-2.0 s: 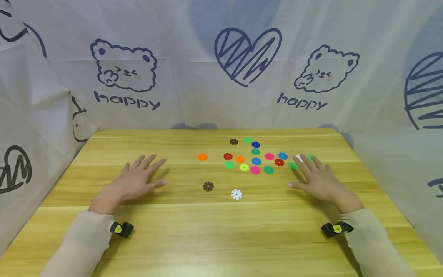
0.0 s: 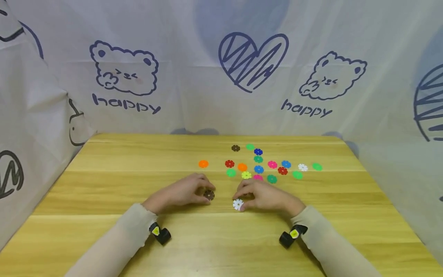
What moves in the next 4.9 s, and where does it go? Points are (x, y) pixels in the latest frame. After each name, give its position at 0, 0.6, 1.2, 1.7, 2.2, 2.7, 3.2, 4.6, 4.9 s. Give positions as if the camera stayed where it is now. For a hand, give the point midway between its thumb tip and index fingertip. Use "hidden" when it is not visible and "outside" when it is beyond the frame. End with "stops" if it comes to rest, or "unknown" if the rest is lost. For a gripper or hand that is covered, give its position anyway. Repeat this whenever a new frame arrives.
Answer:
brown snowflake building disc: (209, 195) (209, 197) (215, 200) (222, 198) (223, 193) (223, 195) (223, 198) hidden hidden
white snowflake building disc: (238, 204) (239, 202) (239, 197) (236, 189) (234, 187) (231, 190) (229, 192) (209, 194) (207, 195)
left hand: (212, 193) (211, 194) (215, 199) (221, 195) (220, 189) (221, 191) (221, 193) (208, 191) (206, 191)
right hand: (233, 202) (234, 199) (235, 193) (235, 186) (234, 185) (232, 188) (231, 190) (212, 178) (208, 168)

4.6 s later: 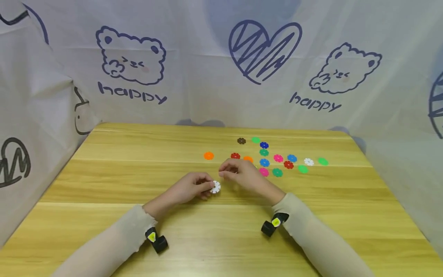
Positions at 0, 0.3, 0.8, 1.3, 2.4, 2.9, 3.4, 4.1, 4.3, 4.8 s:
white snowflake building disc: (215, 187) (213, 187) (212, 186) (212, 186) (212, 185) (212, 184) stops
orange snowflake building disc: (209, 156) (209, 156) (209, 156) (208, 156) (214, 160) (219, 164) (220, 170) (219, 174) (217, 175) (216, 176)
left hand: (215, 184) (213, 184) (212, 183) (211, 183) (212, 182) (211, 180) (210, 178) stops
right hand: (218, 171) (215, 161) (210, 153) (207, 152) (214, 156) (218, 160) (220, 166) (219, 170) (218, 172) (218, 174)

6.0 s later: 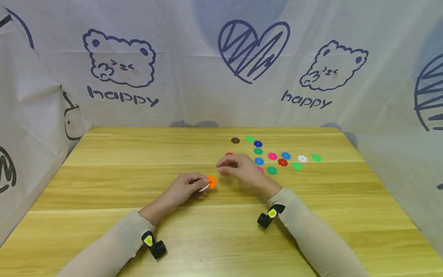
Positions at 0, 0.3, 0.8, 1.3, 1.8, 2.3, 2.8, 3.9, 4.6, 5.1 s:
light green snowflake building disc: hidden (230, 165) (230, 165) (230, 165) (232, 166) (230, 169) (223, 173) (215, 178) (213, 181) (214, 183)
right hand: (217, 166) (224, 157) (228, 160) (229, 164) (230, 164) (229, 165) (223, 169) (215, 174) stops

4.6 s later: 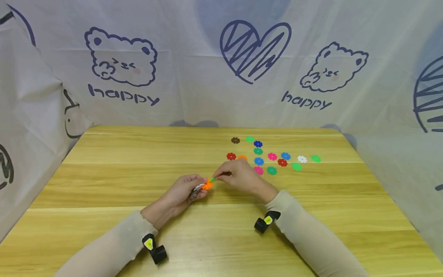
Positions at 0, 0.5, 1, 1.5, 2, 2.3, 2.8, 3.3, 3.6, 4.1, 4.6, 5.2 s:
white snowflake building disc: (199, 188) (199, 190) (197, 195) stops
red snowflake building disc: (231, 156) (231, 156) (231, 156) (231, 156) (231, 156) (231, 157) (230, 160) (227, 165) (225, 167) (222, 172) (218, 175) (216, 178)
right hand: (214, 176) (214, 176) (216, 169) (227, 157) (228, 155) (228, 155) (228, 158) (226, 160) (224, 163) (222, 167) (218, 170) (217, 172)

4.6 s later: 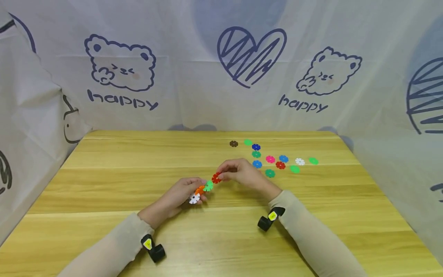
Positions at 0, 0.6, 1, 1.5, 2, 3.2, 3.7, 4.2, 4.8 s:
yellow snowflake building disc: (244, 171) (244, 171) (244, 171) (244, 171) (244, 171) (244, 171) (245, 169) (239, 168) (228, 171)
right hand: (217, 173) (215, 175) (214, 177) (214, 176) (215, 175) (241, 166) (243, 168) (238, 165) (230, 168)

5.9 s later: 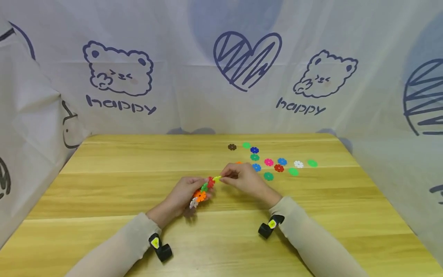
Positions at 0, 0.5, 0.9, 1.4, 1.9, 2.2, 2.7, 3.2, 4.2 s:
brown snowflake building disc: (190, 213) (190, 216) (192, 216) (188, 220) (188, 220) (187, 220) (187, 220) (187, 220) (188, 224)
white snowflake building disc: (194, 203) (195, 206) (197, 207) (193, 210) (192, 211) stops
orange snowflake building disc: (200, 196) (201, 199) (203, 199) (199, 203) stops
light green snowflake building disc: (205, 187) (205, 190) (206, 191) (203, 196) (202, 197) stops
red snowflake building disc: (210, 183) (212, 185) (212, 185) (209, 190) (208, 192) stops
yellow snowflake building disc: (217, 178) (216, 182) (217, 181) (215, 183) (214, 185) stops
right hand: (219, 178) (219, 180) (219, 177) (215, 181) (225, 164) (230, 161) (235, 162) (235, 164) (237, 167)

